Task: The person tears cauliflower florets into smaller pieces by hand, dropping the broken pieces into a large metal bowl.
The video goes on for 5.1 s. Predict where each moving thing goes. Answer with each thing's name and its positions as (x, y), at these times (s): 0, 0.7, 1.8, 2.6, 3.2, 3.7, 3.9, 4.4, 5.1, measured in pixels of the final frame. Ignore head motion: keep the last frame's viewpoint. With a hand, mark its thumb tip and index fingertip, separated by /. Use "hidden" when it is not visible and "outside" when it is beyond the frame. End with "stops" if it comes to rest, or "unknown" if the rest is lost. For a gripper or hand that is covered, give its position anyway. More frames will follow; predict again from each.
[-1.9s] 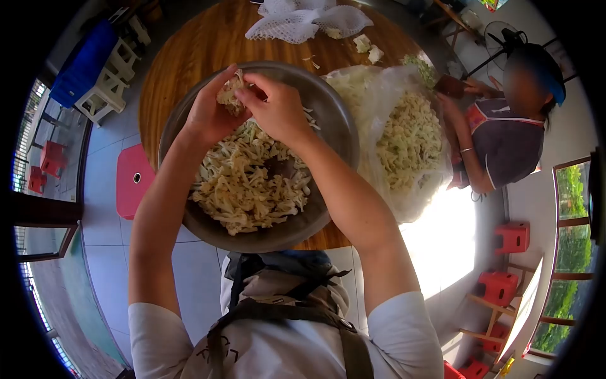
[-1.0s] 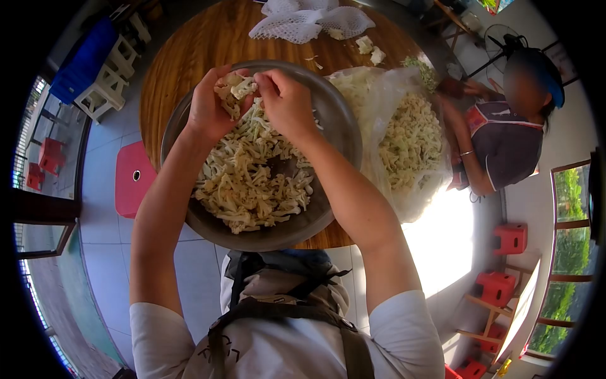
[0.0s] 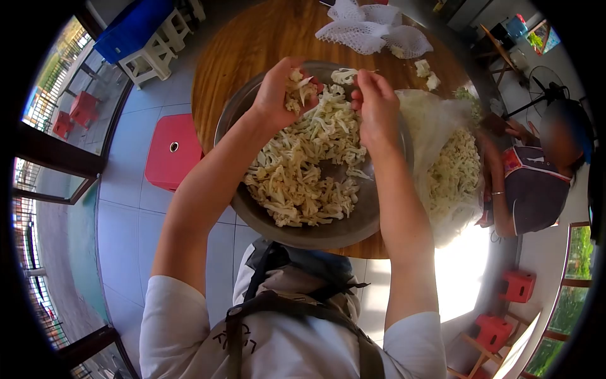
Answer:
handful of cauliflower florets: (298, 90) (306, 98) (308, 101) (314, 103) (299, 89) (309, 83) (301, 78) (312, 94) (309, 85)
left hand: (300, 58)/(304, 73) (307, 58)/(317, 83) (314, 62)/(328, 89) (321, 74)/(327, 92) (303, 68)/(306, 73) (302, 72)/(303, 64) (298, 64)/(304, 67) (318, 71)/(323, 88) (323, 78)/(328, 79)
right hand: (364, 70)/(355, 75) (329, 80)/(333, 77) (325, 86)/(323, 87) (325, 89)/(324, 83) (321, 87)/(326, 89) (323, 93)/(320, 89) (342, 90)/(345, 82) (323, 92)/(328, 82) (363, 79)/(358, 69)

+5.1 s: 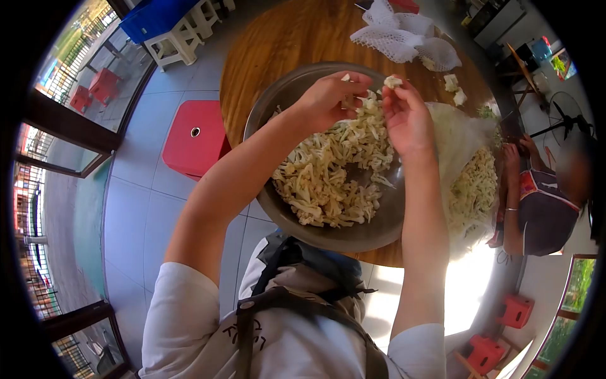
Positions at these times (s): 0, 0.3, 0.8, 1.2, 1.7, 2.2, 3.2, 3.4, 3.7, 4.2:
handful of cauliflower florets: (348, 87) (351, 85) (364, 95) (350, 91) (353, 90) (372, 92) (372, 82) stops
left hand: (364, 82)/(367, 84) (366, 89)/(365, 88) (370, 102)/(376, 98) (351, 75)/(363, 72) (346, 86)/(359, 70) (361, 104)/(381, 79) (367, 84)/(367, 84) (371, 86)/(369, 80) (367, 83)/(364, 72) (368, 86)/(359, 70)
right hand: (401, 89)/(397, 78) (395, 84)/(393, 82) (376, 85)/(375, 84) (398, 79)/(390, 83) (387, 84)/(396, 78) (376, 89)/(374, 87) (381, 91)/(384, 89) (382, 89)/(383, 88) (378, 91)/(378, 89) (372, 91)/(372, 86)

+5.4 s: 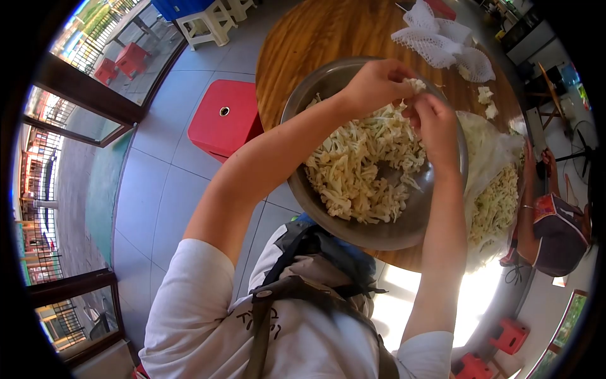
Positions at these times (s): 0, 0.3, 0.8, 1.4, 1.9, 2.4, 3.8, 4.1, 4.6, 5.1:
left hand: (411, 91)/(412, 80) (412, 81)/(415, 76) (412, 93)/(407, 76) (413, 90)/(407, 74) (414, 85)/(412, 80) (412, 89)/(407, 80) (383, 42)/(411, 70) (376, 42)/(378, 48) (411, 88)/(407, 86) (409, 210)/(407, 201)
right hand: (415, 97)/(407, 102) (422, 92)/(413, 97) (418, 88)/(412, 88) (425, 86)/(416, 86) (428, 86)/(420, 84) (419, 93)/(416, 95) (413, 89)/(416, 80) (422, 88)/(429, 85) (434, 94)/(432, 92) (437, 152)/(434, 148)

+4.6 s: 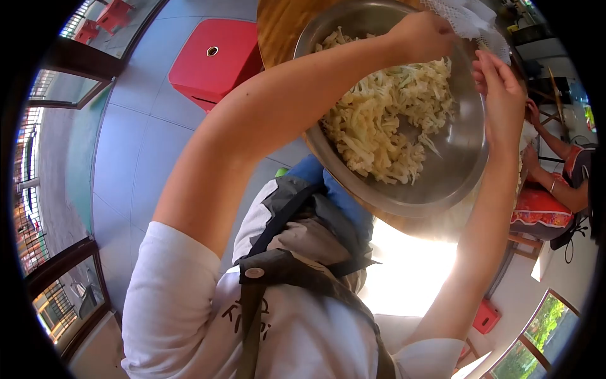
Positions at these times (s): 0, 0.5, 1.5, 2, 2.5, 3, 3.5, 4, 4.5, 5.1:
handful of cauliflower florets: hidden hidden (420, 158) (451, 92) (465, 48) (457, 49) (458, 52) (457, 50) (447, 38) (465, 32)
left hand: (457, 43)/(448, 41) (429, 176)/(425, 165) (407, 169)/(417, 160) (473, 79)/(472, 88) (485, 27)/(487, 44) (476, 28)/(480, 48) (470, 32)/(477, 48) (474, 30)/(484, 45) (456, 14)/(463, 30) (485, 43)/(479, 48)
right hand: (483, 58)/(477, 55) (473, 118)/(468, 114) (467, 119)/(461, 117) (476, 115)/(462, 114) (506, 49)/(490, 38) (487, 52)/(477, 45) (497, 61)/(483, 56) (492, 53)/(483, 47) (500, 61)/(495, 58) (481, 52)/(474, 50)

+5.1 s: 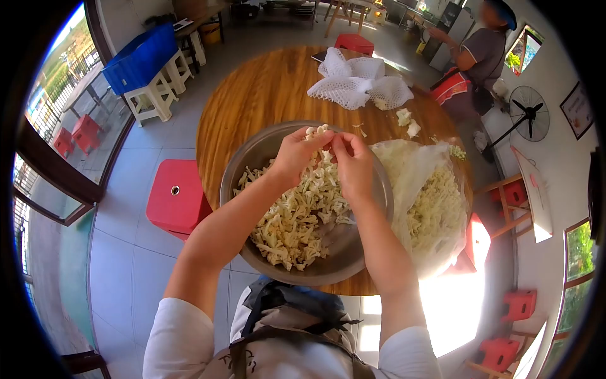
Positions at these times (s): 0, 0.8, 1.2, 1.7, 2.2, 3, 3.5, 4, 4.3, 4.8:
handful of cauliflower florets: (317, 133) (320, 133) (321, 132) (308, 131) (322, 143) (309, 154) (304, 152) (296, 144) (306, 140) (314, 147)
left hand: (330, 133)/(330, 138) (331, 138)/(330, 136) (329, 137)/(330, 134) (322, 137)/(319, 135) (327, 150)/(332, 143) (321, 129)/(322, 147) (313, 123)/(319, 139) (294, 123)/(306, 130) (299, 124)/(310, 131) (310, 126)/(324, 139)
right hand: (335, 138)/(333, 139) (336, 135)/(330, 140) (346, 132)/(337, 135) (328, 141)/(330, 142) (351, 130)/(343, 132) (334, 140)/(330, 137) (343, 136)/(339, 134) (298, 164)/(299, 145) (315, 146)/(314, 140) (322, 144)/(321, 137)

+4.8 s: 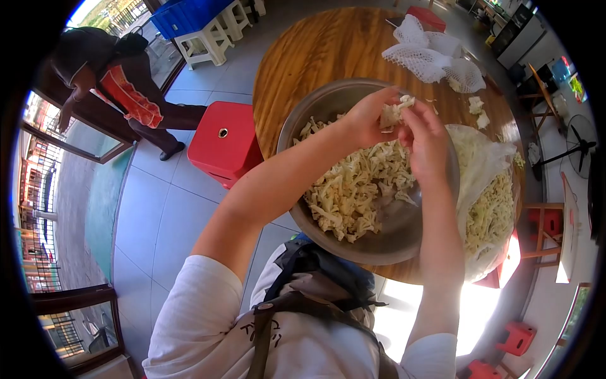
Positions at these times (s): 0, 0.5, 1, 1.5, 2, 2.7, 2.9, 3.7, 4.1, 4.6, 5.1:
handful of cauliflower florets: (395, 112) (400, 117) (401, 110) (392, 111) (387, 106) (392, 121) (393, 115) (383, 102) (391, 114) (390, 110) (389, 109)
left hand: (393, 87)/(407, 105) (409, 89)/(416, 109) (408, 95)/(410, 98) (403, 92)/(406, 100) (387, 87)/(398, 93) (405, 97)/(407, 108) (398, 90)/(404, 106) (386, 84)/(393, 90) (398, 95)/(402, 100) (392, 89)/(398, 101) (394, 95)/(399, 103)
right hand: (406, 111)/(404, 102) (418, 109)/(417, 101) (426, 109)/(424, 101) (425, 103)/(425, 98) (409, 110)/(414, 102) (409, 110)/(407, 102) (422, 109)/(422, 102) (421, 108)/(420, 106) (406, 110)/(406, 109) (419, 108)/(417, 109) (408, 108)/(406, 103)

